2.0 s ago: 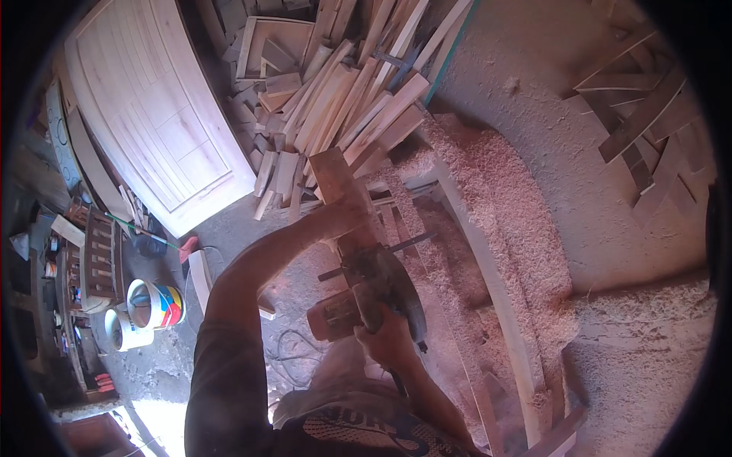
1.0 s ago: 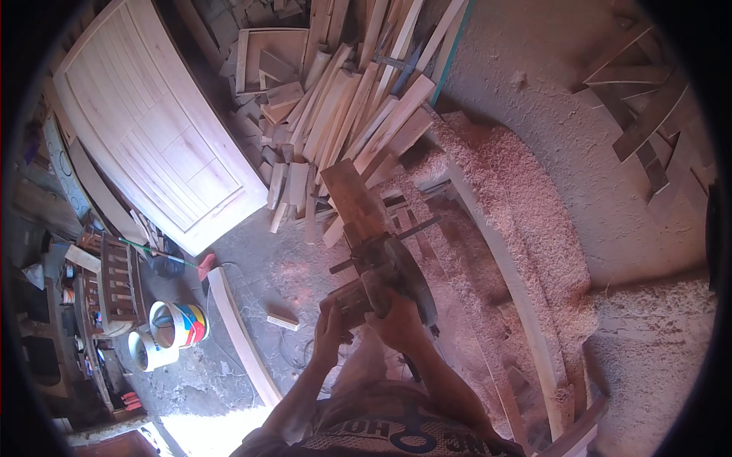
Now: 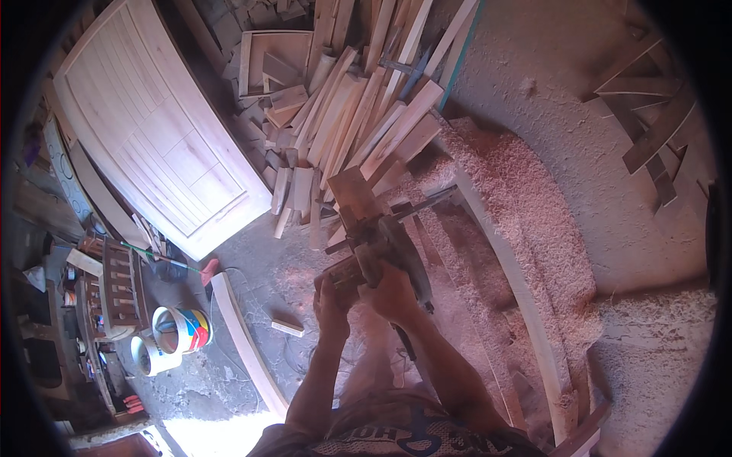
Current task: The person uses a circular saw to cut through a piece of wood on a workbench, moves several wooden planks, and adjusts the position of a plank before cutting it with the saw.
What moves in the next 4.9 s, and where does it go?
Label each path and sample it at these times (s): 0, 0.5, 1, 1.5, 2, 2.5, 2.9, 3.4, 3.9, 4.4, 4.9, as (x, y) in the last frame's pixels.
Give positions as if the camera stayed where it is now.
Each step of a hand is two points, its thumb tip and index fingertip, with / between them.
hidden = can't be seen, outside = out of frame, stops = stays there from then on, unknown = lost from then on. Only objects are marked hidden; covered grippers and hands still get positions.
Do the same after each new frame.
handheld circular saw: (375, 257) (365, 237) (356, 221) (391, 256) (510, 403) outside outside outside outside outside outside
thick reddish wooden plank: (389, 249) (389, 249) (389, 249) (389, 249) (389, 249) (428, 332) (401, 338) (426, 375) (489, 440) outside outside
left hand: (325, 280)/(335, 271) (316, 259)/(328, 252) (307, 240)/(318, 232) (336, 292)/(341, 269) (404, 363)/(412, 355) (435, 306)/(396, 285) (386, 314)/(385, 308) (412, 346)/(419, 335) (497, 409)/(496, 402) (523, 456)/(523, 440) outside/(553, 453)
right hand: (361, 286)/(370, 267) (352, 262)/(361, 245) (340, 238)/(350, 224) (388, 299)/(398, 274) (499, 430)/(510, 409) outside outside outside outside outside outside

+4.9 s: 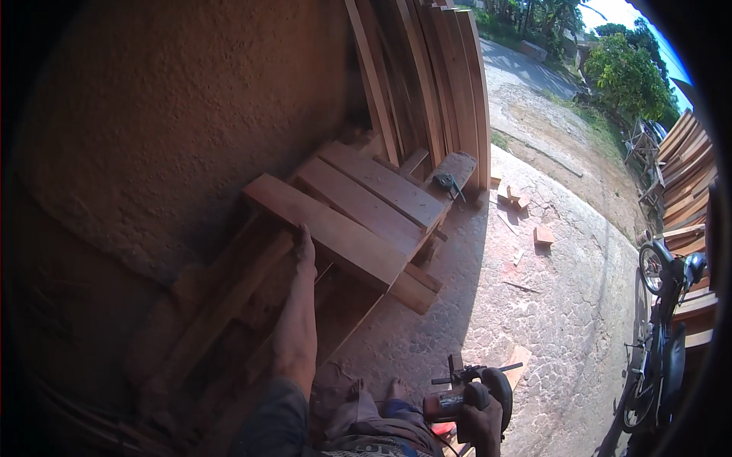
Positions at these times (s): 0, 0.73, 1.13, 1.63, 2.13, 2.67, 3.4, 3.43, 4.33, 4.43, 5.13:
handheld circular saw: (474, 395) (472, 362) (470, 351) (473, 355) (466, 375) (410, 405) (283, 407) (279, 407) (262, 365) (259, 367) (233, 407)
thick pale wooden plank: (360, 206) (356, 207) (360, 215) (356, 175) (248, 310) (256, 419) (231, 432) (230, 435) (225, 442) (225, 444) (219, 449)
left hand: (305, 223)/(304, 232) (338, 188)/(333, 199) (349, 194)/(350, 201) (332, 163)/(337, 169) (216, 308)/(226, 300) (234, 420)/(238, 420) (234, 412)/(230, 442) (234, 411)/(231, 442) (230, 422)/(235, 450) (230, 424)/(235, 451) (225, 442)/(220, 456)
right hand: (466, 410)/(469, 399) (467, 371)/(475, 355) (463, 358)/(469, 346) (463, 362)/(467, 355) (458, 383)/(461, 382) (416, 420)/(410, 405) (299, 418)/(289, 397) (295, 417)/(284, 396) (273, 363)/(269, 356) (271, 364)/(267, 356) (252, 410)/(243, 401)

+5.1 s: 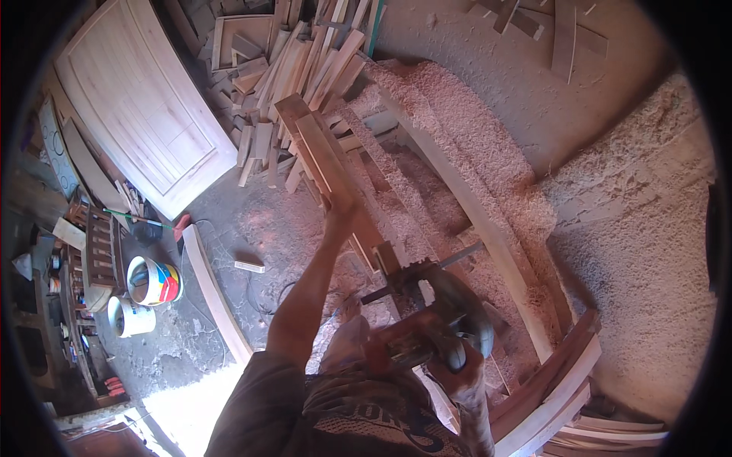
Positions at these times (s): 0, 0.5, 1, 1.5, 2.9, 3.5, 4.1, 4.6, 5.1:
handheld circular saw: (432, 322) (389, 306) (388, 296) (387, 298) (346, 227) (332, 203) (319, 181) (316, 166) (309, 152)
thick pale wooden plank: (341, 192) (337, 187) (339, 185) (337, 186) (325, 166) (323, 159) (315, 148) (303, 121) (303, 121)
left hand: (352, 207)/(331, 187) (352, 240)/(374, 221) (355, 237)/(375, 225) (358, 233)/(376, 222) (335, 183)/(349, 176) (323, 167)/(339, 159) (308, 154)/(326, 142) (269, 190)/(283, 202) (269, 173)/(281, 171)
right hand: (430, 363)/(438, 342) (387, 340)/(395, 318) (380, 330)/(394, 307) (385, 328)/(392, 314) (341, 255)/(350, 242) (326, 226)/(336, 215) (311, 201)/(321, 191) (304, 185)/(315, 175) (296, 167)/(306, 158)

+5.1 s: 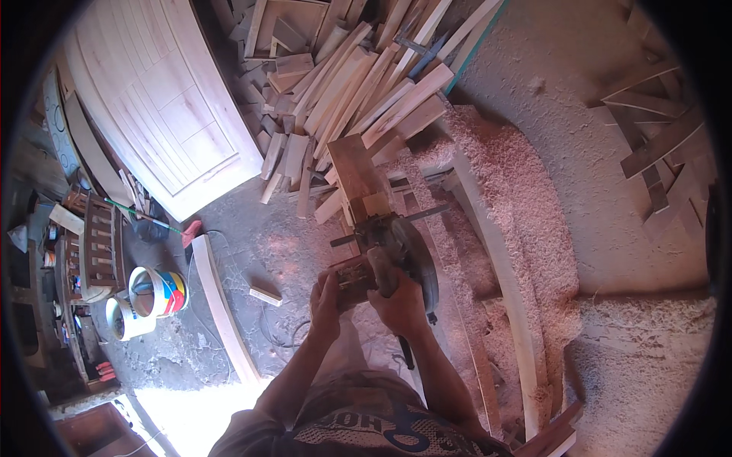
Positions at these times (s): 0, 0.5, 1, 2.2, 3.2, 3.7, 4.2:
handheld circular saw: (384, 263) (377, 236) (368, 217) (360, 173) (487, 427) (497, 422) (498, 426)
thick pale wooden plank: (376, 206) (376, 206) (376, 206) (376, 206) (401, 299) (406, 312) (405, 313)
left hand: (328, 275)/(341, 269) (322, 252)/(336, 247) (315, 235)/(328, 229) (304, 191)/(311, 185) (410, 321)/(382, 292) (426, 333)/(400, 297) (393, 324)/(423, 312)
right hand: (371, 292)/(381, 274) (364, 263)/(373, 249) (359, 242)/(366, 226) (352, 195)/(361, 182) (488, 441)/(494, 425) (499, 438)/(507, 420) (501, 442)/(512, 421)

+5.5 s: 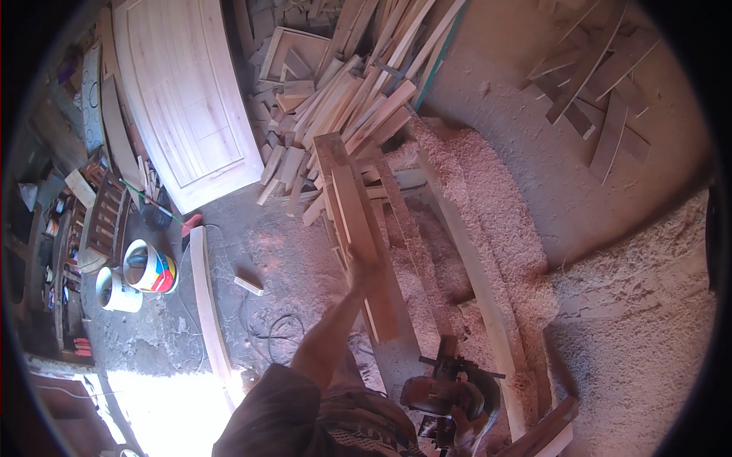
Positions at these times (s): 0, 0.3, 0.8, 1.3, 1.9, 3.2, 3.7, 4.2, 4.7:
handheld circular saw: (454, 391) (449, 384) (393, 365) (387, 361) (387, 360) (374, 318) (368, 299) (364, 273) (357, 252)
thick pale wooden plank: (365, 251) (370, 248) (365, 243) (365, 244) (365, 241) (360, 227) (357, 222) (358, 214) (355, 199)
left hand: (382, 260)/(357, 249) (378, 245)/(353, 235) (349, 289)/(376, 269) (351, 304)/(390, 276) (350, 303)/(391, 277) (352, 257)/(378, 239) (355, 246)/(376, 237) (346, 225)/(369, 215) (318, 224)/(311, 214)
right hand: (455, 412)/(463, 391) (441, 414)/(451, 394) (385, 396)/(395, 377) (376, 395)/(389, 375) (374, 388)/(387, 378) (362, 346)/(374, 335) (357, 323)/(368, 310) (350, 295)/(361, 284) (343, 269)/(354, 259)

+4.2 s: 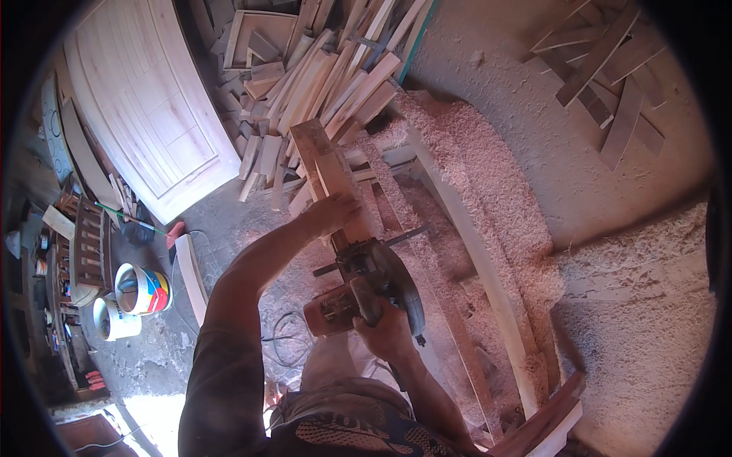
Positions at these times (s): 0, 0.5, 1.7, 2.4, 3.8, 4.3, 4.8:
handheld circular saw: (366, 290) (355, 267) (332, 211) (320, 183) (328, 163) (451, 347) (442, 424)
thick pale wooden plank: (345, 211) (340, 196) (340, 196) (340, 196) (340, 196) (340, 196) (359, 260)
left hand: (334, 225)/(357, 210) (303, 231)/(294, 219) (276, 221)/(290, 225) (265, 195)/(281, 198) (269, 183)/(279, 182) (368, 309)/(364, 297) (365, 234)/(348, 221)
right hand: (355, 318)/(365, 301) (343, 290)/(352, 275) (316, 224)/(326, 215) (306, 192)/(314, 185) (322, 200)/(333, 185) (433, 376)/(444, 363) (424, 436)/(434, 428)

